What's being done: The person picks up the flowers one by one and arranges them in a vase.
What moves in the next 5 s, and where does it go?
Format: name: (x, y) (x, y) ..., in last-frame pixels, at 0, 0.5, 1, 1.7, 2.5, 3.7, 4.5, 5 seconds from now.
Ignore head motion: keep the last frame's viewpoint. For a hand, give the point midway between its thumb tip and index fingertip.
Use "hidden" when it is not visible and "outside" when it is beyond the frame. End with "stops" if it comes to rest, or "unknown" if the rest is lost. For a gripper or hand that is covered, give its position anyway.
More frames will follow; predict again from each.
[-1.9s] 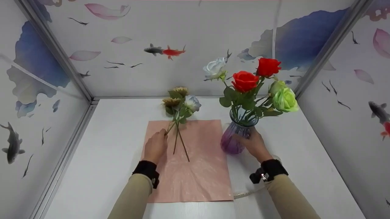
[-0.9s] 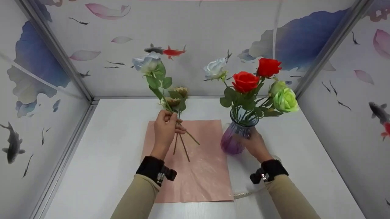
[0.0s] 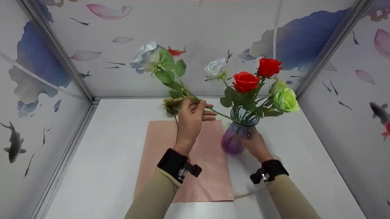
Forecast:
pale blue rose: (174, 82) (193, 81) (206, 85) (201, 83) (203, 80) (213, 79) (211, 87) (211, 101)
left hand: (207, 103) (219, 102) (227, 106) (227, 105) (231, 104) (233, 105) (233, 107) (236, 113)

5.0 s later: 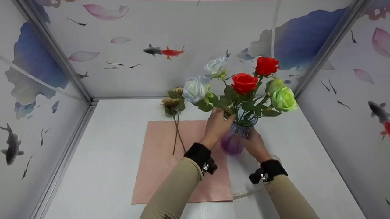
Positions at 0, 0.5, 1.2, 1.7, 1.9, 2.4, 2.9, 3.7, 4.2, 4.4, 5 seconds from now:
pale blue rose: (210, 101) (210, 109) (209, 104) (212, 100) (214, 100) (218, 98) (222, 99) (224, 102) stops
left hand: (236, 113) (235, 110) (226, 106) (227, 106) (228, 107) (231, 108) (233, 109) (231, 113) (230, 118) (225, 121) (203, 127)

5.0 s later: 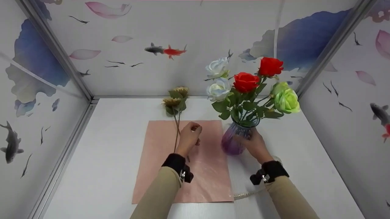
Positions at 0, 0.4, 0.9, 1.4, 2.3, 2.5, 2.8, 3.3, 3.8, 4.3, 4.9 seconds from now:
sunflower with two leaves: (180, 117) (180, 117) (180, 117) (179, 116) (177, 117) (178, 117) (179, 116) (188, 116) (198, 118) (210, 120) (217, 123)
sunflower with one leaf: (177, 123) (177, 123) (177, 123) (177, 123) (177, 123) (177, 123) (179, 122) (186, 121) (187, 121) stops
left hand: (204, 127) (192, 133) (183, 141) (178, 145) (175, 147) (176, 146) (179, 144) (188, 143) (196, 146) (204, 152) (210, 157)

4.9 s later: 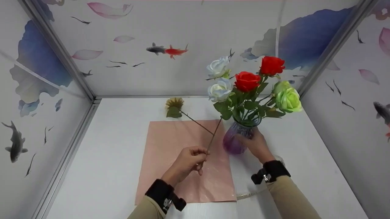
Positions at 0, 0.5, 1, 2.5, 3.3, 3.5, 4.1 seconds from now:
sunflower with two leaves: (219, 123) (212, 123) (194, 129) (173, 135) (174, 135) (174, 135) (178, 125)
left hand: (212, 157) (206, 158) (180, 163) (145, 158) (173, 138) (174, 139) (176, 133)

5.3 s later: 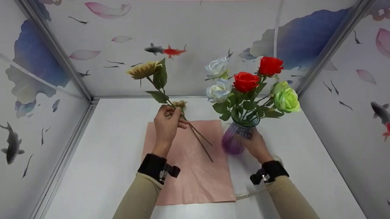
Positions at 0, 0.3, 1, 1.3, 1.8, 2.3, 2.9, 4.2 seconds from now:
sunflower with two leaves: (167, 100) (167, 100) (170, 96) (181, 95) (210, 97) (226, 101) (221, 108) (220, 89)
left hand: (182, 110) (184, 108) (197, 106) (207, 105) (225, 107) (234, 111) (234, 115) (234, 106)

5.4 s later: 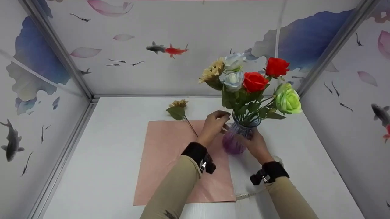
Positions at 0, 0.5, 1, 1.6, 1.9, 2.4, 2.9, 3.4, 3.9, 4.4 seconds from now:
sunflower with one leaf: (191, 125) (191, 125) (191, 125) (186, 125) (186, 124) (182, 123) (179, 122) (177, 119) (174, 117) (179, 113)
left hand: (232, 115) (213, 128) (207, 141) (200, 146) (196, 142) (191, 142) (189, 142) (190, 139) (194, 137) (204, 134)

